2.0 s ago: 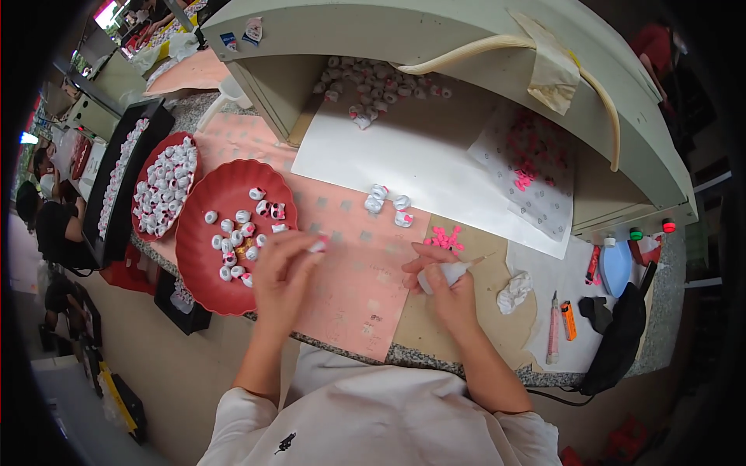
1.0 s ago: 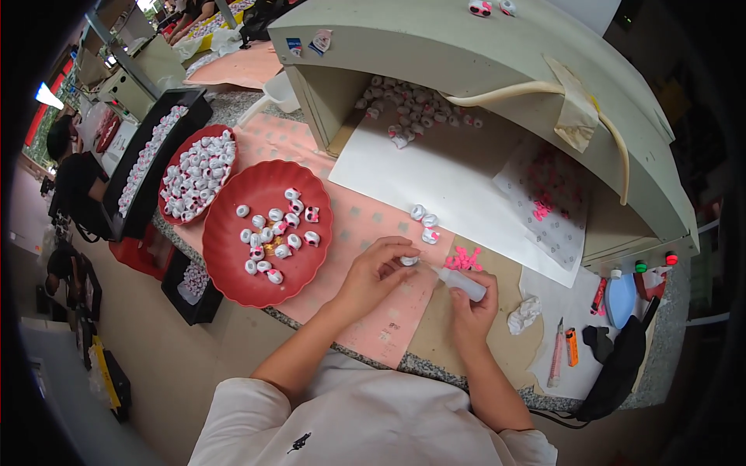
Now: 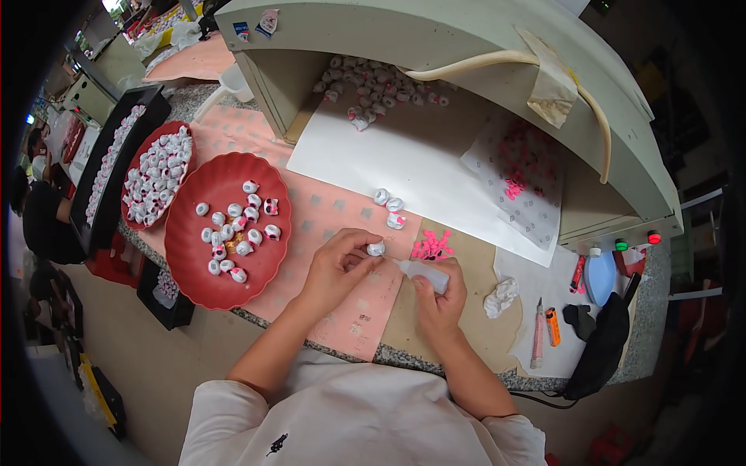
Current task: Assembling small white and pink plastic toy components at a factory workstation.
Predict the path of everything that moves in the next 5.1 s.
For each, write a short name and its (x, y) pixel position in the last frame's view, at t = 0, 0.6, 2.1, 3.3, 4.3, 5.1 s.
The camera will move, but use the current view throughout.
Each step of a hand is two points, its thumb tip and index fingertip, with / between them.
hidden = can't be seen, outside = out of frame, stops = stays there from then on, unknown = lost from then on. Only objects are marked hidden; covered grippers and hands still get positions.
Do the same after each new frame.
white and pink toy head: (375, 248) (376, 245) (377, 243) (383, 257) (391, 267) (392, 274)
left hand: (373, 260)/(377, 239) (376, 258)/(378, 239) (376, 257)/(376, 234) (372, 271)/(377, 249) (381, 277)/(390, 261) (373, 281)/(383, 267)
right hand: (416, 275)/(427, 267) (424, 271)/(434, 264) (431, 266)/(440, 264) (409, 274)/(411, 271) (393, 279)/(400, 264) (386, 287)/(390, 271)

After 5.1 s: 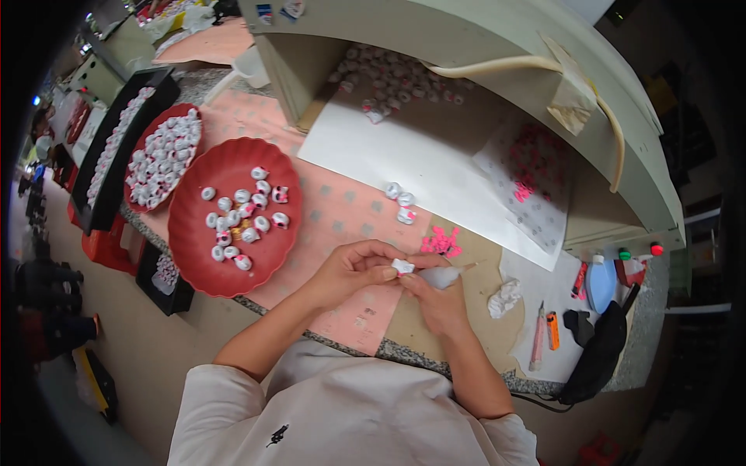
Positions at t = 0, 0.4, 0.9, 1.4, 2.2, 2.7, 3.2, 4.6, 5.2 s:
translucent glue bottle: (441, 276) (461, 274) (454, 272) (465, 273) (445, 272) (442, 274) (449, 272) (486, 262) (453, 285)
white and pink toy head: (402, 267) (259, 217) (279, 206) stops
white and pink toy head: (406, 214) (406, 214) (408, 220) (387, 233) (389, 245) (388, 246) (391, 243) (387, 241) (393, 259)
tiny pink toy sunglasses: hidden hidden hidden hidden hidden hidden hidden (460, 248) (442, 255)
left hand: (390, 271)/(400, 258) (265, 226)/(263, 208) (403, 237)/(411, 224) (388, 251)/(396, 226) (389, 255)/(400, 233) (389, 256)/(401, 234) (391, 255)/(400, 236) (390, 253)/(392, 231) (374, 282)/(383, 257)
right hand: (402, 279)/(406, 263) (436, 265)/(448, 252) (445, 276)/(449, 270) (472, 272)/(467, 272) (441, 272)/(448, 264) (437, 273)/(445, 265) (445, 271)/(453, 265) (468, 254)/(478, 252) (427, 281)/(425, 274)

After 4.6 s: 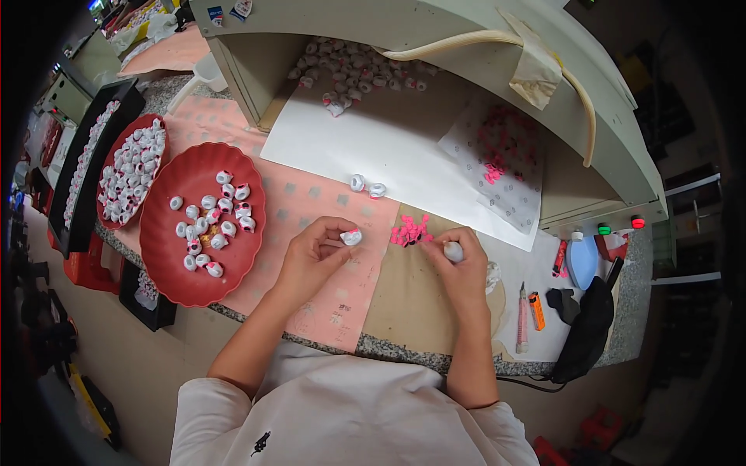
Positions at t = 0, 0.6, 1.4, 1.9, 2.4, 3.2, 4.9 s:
translucent glue bottle: (453, 250) (418, 278) (414, 264) (412, 257) (415, 260) (419, 264) (410, 252)
crumpled white tissue: (493, 276) (493, 276) (493, 276) (493, 276) (493, 276) (493, 276) (370, 264)
white and pink toy head: (351, 236) (335, 269) (365, 252) (373, 253) (384, 261) (385, 259) (371, 247)
tiny pink toy sunglasses: (424, 238) (405, 247) (376, 261) (377, 257) hidden hidden hidden
left hand: (350, 250)/(351, 227) (334, 282)/(340, 255) (357, 264)/(369, 239) (368, 262)/(379, 239) (373, 267)/(383, 253) (375, 265)/(384, 253) (357, 252)/(374, 240)
right hand: (433, 244)/(444, 241) (390, 277)/(388, 269) (385, 269)/(386, 261) (385, 262)/(388, 256) (387, 270)/(390, 256) (385, 273)/(392, 258) (382, 256)/(385, 246)

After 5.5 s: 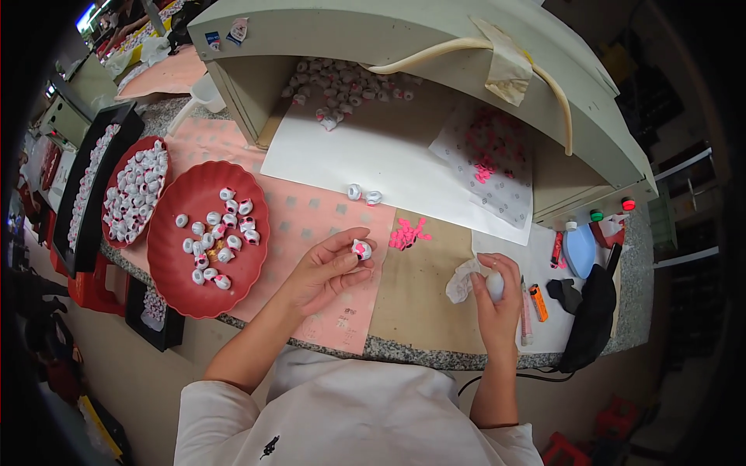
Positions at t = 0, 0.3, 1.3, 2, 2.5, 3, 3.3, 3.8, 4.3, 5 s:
translucent glue bottle: (494, 284) (478, 284) (493, 271) (405, 285) (514, 310) (509, 284) (486, 276) (430, 252) (435, 265) (429, 263)
crumpled white tissue: (463, 281) (459, 290) (480, 256) (377, 287) (496, 284) (486, 255) (518, 277) stops
white and pink toy head: (361, 249) (363, 251) (305, 261) (236, 268) (192, 271) hidden hidden hidden hidden hidden
white and pink toy head: (354, 191) (354, 191) (354, 191) (354, 191) (354, 191) (354, 191) (360, 201) (361, 241) (369, 247) (368, 248)
left hand: (349, 255)/(363, 230) (353, 258)/(365, 231) (297, 274)/(300, 243) (371, 299)/(372, 273) (201, 279)/(191, 257) (320, 229)/(325, 193) (356, 214)/(361, 197) (369, 249)/(369, 221) (378, 252)/(377, 229) (378, 252)/(379, 233)
right hand: (477, 277)/(484, 260) (460, 278)/(465, 261) (482, 261)/(487, 248) (381, 290)/(383, 267) (500, 306)/(512, 288) (498, 279)/(508, 261) (471, 272)/(478, 258) (428, 256)/(429, 250) (430, 265)/(437, 259) (426, 264)/(432, 257)

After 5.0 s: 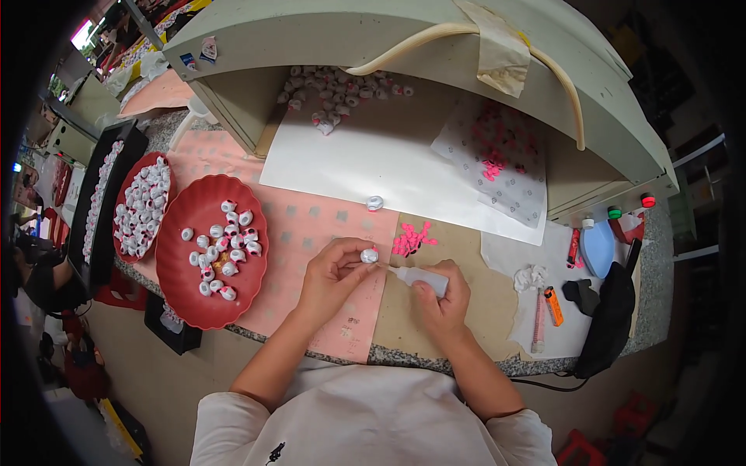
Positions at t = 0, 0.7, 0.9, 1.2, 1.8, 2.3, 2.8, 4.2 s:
translucent glue bottle: (422, 280) (427, 279) (434, 278) (434, 277) (438, 276) (457, 255) (414, 319) (418, 272)
white and pink toy head: (368, 255) (372, 255) (373, 253) (374, 253) (372, 251) (356, 242) (336, 287) (377, 270)
tiny pink toy sunglasses: hidden hidden hidden hidden hidden hidden (381, 308) (380, 276)
left hand: (369, 267)/(370, 247) (374, 268)/(374, 247) (374, 267)/(374, 244) (376, 267)/(374, 245) (375, 266)/(373, 244) (355, 254)/(354, 234) (326, 308)/(330, 277) (369, 282)/(376, 258)
right hand: (417, 281)/(426, 272) (422, 279)/(429, 273) (429, 278)/(435, 272) (429, 277)/(435, 271) (433, 274)/(439, 272) (440, 254)/(450, 246) (396, 317)/(400, 312) (391, 279)/(393, 274)

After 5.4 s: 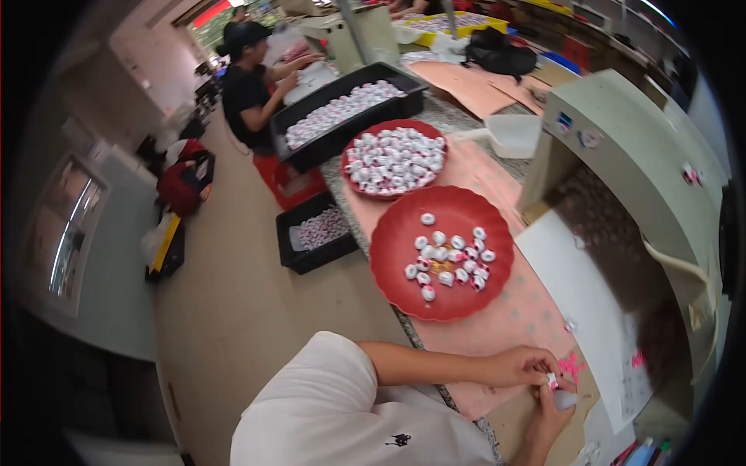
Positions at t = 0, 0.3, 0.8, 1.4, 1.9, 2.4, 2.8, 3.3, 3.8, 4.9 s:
translucent glue bottle: (564, 400) (552, 397) (549, 407) (602, 389) (610, 397) (591, 373) (582, 372) (582, 370) (582, 372) (590, 375)
white and pink toy head: (552, 380) (549, 373) (548, 378) (497, 278) (449, 204) stops
white and pink toy head: (570, 326) (570, 326) (570, 326) (570, 326) (563, 326) (547, 329) stops
left hand: (545, 379)/(553, 375) (531, 379)/(541, 374) (528, 388)/(540, 383) (565, 302)/(580, 286) (579, 340)/(590, 327) (560, 338)/(570, 323) (559, 341)/(566, 326) (559, 342)/(568, 328) stops
right hand: (546, 383)/(553, 378) (527, 385)/(544, 373) (530, 392)/(543, 379) (597, 379)/(605, 380) (606, 399)/(608, 395) (592, 372)/(591, 373) (582, 371)/(584, 370) (582, 369)/(584, 368) (581, 369)/(584, 369) (589, 372)/(591, 374)

